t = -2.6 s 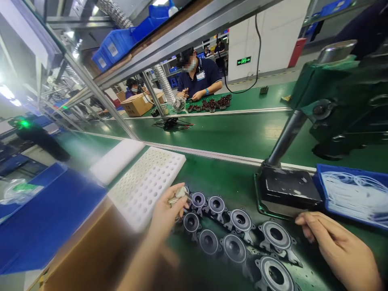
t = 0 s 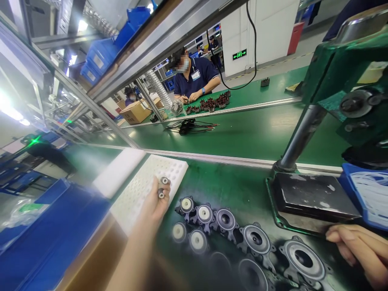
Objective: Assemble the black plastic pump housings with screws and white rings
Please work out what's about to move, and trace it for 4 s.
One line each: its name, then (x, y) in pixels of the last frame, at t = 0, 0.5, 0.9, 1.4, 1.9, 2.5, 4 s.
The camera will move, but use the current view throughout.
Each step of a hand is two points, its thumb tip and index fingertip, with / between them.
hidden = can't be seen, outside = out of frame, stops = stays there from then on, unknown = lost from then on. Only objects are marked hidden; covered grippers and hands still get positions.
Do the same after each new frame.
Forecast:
white ring rotor: (164, 182) (184, 201) (194, 213) (198, 225) (205, 216) (228, 219) (228, 219)
white ring rotor: (161, 194) (178, 219) (181, 223) (187, 243) (196, 224) (209, 230) hidden
left hand: (156, 174)/(162, 178) (176, 196)/(181, 198) (198, 220)/(190, 210) (195, 233)/(181, 222) (212, 225)/(209, 208) (223, 233)/(225, 218) outside/(247, 264)

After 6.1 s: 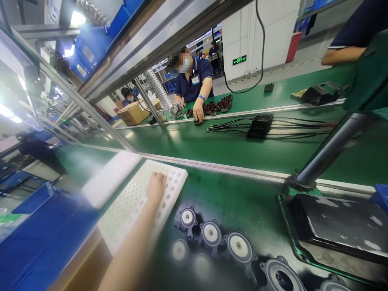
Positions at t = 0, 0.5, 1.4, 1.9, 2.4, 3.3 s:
white ring rotor: hidden (165, 193) (246, 248) (250, 258) (261, 272) (252, 251)
white ring rotor: hidden (168, 201) (238, 270) (241, 278) outside (249, 268)
left hand: (165, 176)/(164, 178) (159, 184)/(169, 188) outside/(257, 266) outside/(256, 259) outside outside/(282, 269)

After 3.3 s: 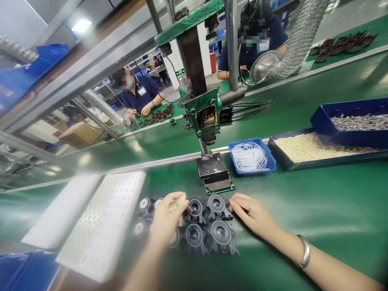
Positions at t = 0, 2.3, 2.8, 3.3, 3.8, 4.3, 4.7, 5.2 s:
white ring rotor: (181, 200) (196, 205) (196, 205) (196, 205) (196, 205) hidden hidden hidden
white ring rotor: (173, 206) hidden hidden (195, 233) stops
white ring rotor: hidden hidden (120, 174) (148, 188) (175, 198) (186, 206) (187, 209) (194, 200)
white ring rotor: hidden hidden (119, 183) (145, 200) (169, 211) (178, 216) (178, 223) (188, 212)
left hand: (188, 200)/(186, 197) (126, 175)/(125, 176) (111, 173)/(117, 173) (141, 188)/(145, 186) (166, 193)/(172, 195) (163, 195)/(180, 200) (188, 215)/(171, 203) (190, 196)/(195, 189)

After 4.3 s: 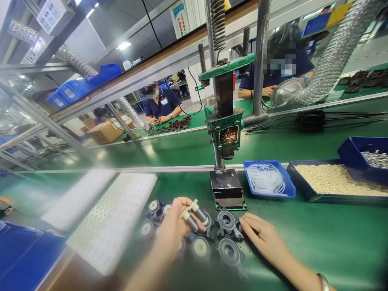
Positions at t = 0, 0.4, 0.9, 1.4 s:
white ring rotor: (199, 213) (199, 217) (206, 210) (223, 216)
white ring rotor: (190, 221) (189, 229) (199, 221) (215, 220)
left hand: (180, 199)/(193, 208) (199, 223)/(185, 209) (203, 205)/(207, 200) (227, 221)/(225, 210)

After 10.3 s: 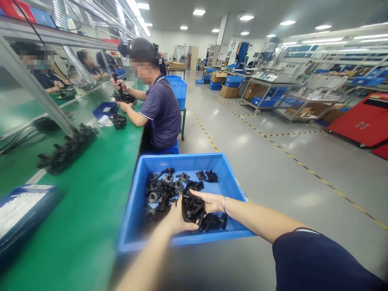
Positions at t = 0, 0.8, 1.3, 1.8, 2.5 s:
bunch of black plastic housings: (193, 208) (191, 210) (180, 195) outside outside
left hand: (196, 229)/(181, 196) (189, 229)/(182, 194) (180, 219)/(172, 181) outside unknown
right hand: (191, 190)/(188, 204) (184, 193)/(184, 193) (173, 180)/(172, 178) (14, 274)/(31, 252) (1, 280)/(19, 258)

